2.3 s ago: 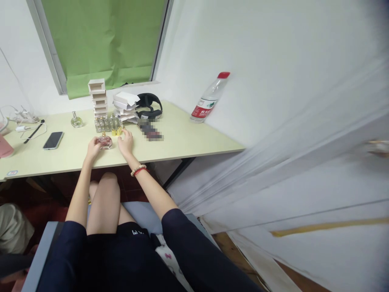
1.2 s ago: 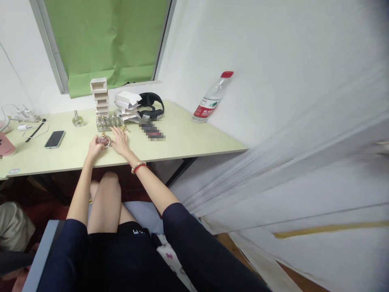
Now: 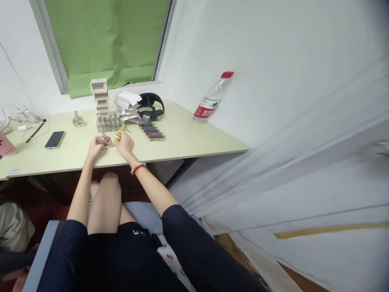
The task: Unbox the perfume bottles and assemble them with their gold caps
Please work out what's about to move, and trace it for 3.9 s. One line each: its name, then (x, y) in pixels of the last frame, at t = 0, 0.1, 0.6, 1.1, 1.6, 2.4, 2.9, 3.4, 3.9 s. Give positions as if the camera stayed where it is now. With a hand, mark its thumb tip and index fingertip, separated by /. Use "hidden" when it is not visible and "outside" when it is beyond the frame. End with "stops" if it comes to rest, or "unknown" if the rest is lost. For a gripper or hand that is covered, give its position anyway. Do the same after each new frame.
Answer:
gold perfume cap: (118, 137) (119, 134) (113, 130) (110, 132) (108, 134) (107, 135) (108, 135) (106, 132) (106, 130)
left hand: (103, 147)/(102, 141) (103, 146)/(103, 141) (105, 147)/(106, 141) (111, 143)/(110, 140) (107, 141)/(108, 143) (102, 139)/(106, 143) (102, 138)/(106, 144) (99, 139)/(102, 138) (95, 138)/(97, 139)
right hand: (117, 138)/(117, 134) (116, 133)/(116, 132) (114, 131)/(110, 127) (114, 132)/(111, 125) (111, 135)/(106, 130) (102, 145)/(106, 132) (102, 145)/(106, 132) (103, 145)/(105, 128) (105, 141)/(109, 127)

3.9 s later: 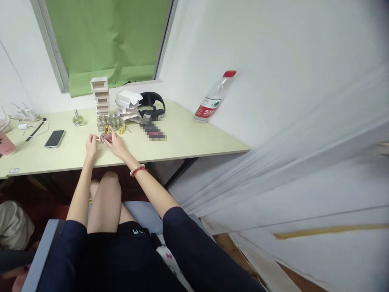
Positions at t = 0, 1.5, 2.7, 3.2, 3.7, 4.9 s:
pink round perfume bottle: (106, 137) (98, 137) (92, 134) (86, 131) (84, 129) (76, 124)
gold perfume cap: (106, 129) (96, 127) (92, 125) (85, 123) (82, 121) (74, 117)
left hand: (95, 137)/(97, 139) (98, 138)/(102, 140) (103, 141)/(99, 131) (102, 141)/(94, 132) (99, 139)/(91, 133) (84, 133)/(82, 128)
right hand: (105, 140)/(109, 126) (108, 143)/(106, 137) (105, 145)/(101, 142) (105, 144)/(101, 143) (105, 145)/(101, 141) (105, 151)/(99, 149)

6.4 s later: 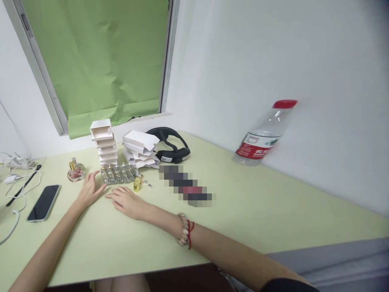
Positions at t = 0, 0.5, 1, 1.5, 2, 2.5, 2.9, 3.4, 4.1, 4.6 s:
clear round perfume bottle: (105, 175) (105, 175) (106, 177) (105, 183) (106, 187) (108, 191) stops
left hand: (104, 184)/(100, 172) (105, 189)/(109, 177) (104, 189)/(107, 174) (102, 186)/(101, 175) (105, 189)/(104, 186) (110, 194)/(109, 191) stops
right hand: (113, 202)/(105, 198) (114, 204)/(106, 200) (113, 203)/(107, 200) (113, 203)/(107, 200) (113, 203)/(108, 201) (133, 170)/(139, 179) (143, 166)/(146, 173) (143, 175)/(142, 178) (143, 175)/(142, 177) (143, 172)/(141, 173)

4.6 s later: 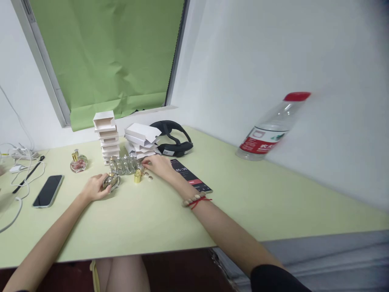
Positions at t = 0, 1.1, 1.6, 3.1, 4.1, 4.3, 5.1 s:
clear round perfume bottle: (111, 182) (121, 187) stops
small gold spray pump: (142, 165) (122, 178) stops
left hand: (110, 185)/(108, 183) (120, 194)/(120, 183) (120, 195)/(122, 180) stops
right hand: (144, 164)/(142, 165) (121, 175)/(121, 175) (119, 177)/(116, 179) (122, 178)/(119, 179) (123, 179)/(121, 180) (124, 179)/(121, 177) (124, 178)/(118, 179)

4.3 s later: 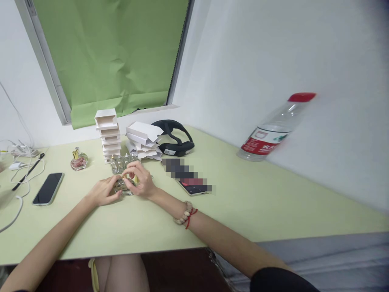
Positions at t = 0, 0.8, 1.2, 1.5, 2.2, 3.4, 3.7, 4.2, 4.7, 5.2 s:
left hand: (121, 191)/(122, 180) (121, 191)/(122, 179) (121, 191)/(122, 180) (121, 191)/(121, 180) (120, 189)/(117, 183) (124, 190)/(121, 183) (126, 191)/(125, 183) (128, 192)/(125, 185) (122, 192)/(123, 184) (106, 180)/(109, 180)
right hand: (125, 178)/(122, 176) (125, 177)/(119, 178) (126, 177)/(117, 176) (130, 173)/(121, 172) (128, 173)/(127, 174) (124, 172)/(122, 173) (130, 174)/(125, 177) (132, 176)/(125, 176) (132, 170)/(134, 185) (124, 179)/(126, 180)

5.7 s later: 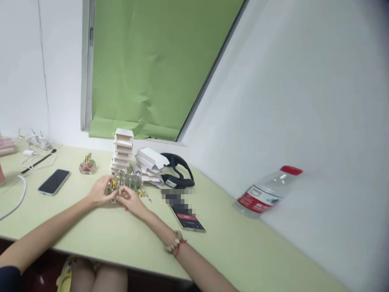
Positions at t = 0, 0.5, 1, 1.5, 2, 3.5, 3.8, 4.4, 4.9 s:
clear round perfume bottle: (113, 193) (90, 168) (86, 166) (89, 160) stops
gold perfume cap: (114, 184) (87, 161) (85, 159) (87, 154) (91, 154) stops
left hand: (116, 191)/(115, 183) (100, 172)/(90, 167) (91, 168)/(79, 159) (94, 164)/(83, 158) (114, 176)/(113, 173) (114, 181)/(118, 182) stops
right hand: (114, 197)/(119, 196) (115, 206)/(114, 208) (115, 205)/(113, 207) (114, 204)/(112, 205) (114, 204)/(111, 204) (149, 188)/(148, 191) (148, 190)/(144, 192) (146, 197)/(143, 196) (146, 196)/(144, 193)

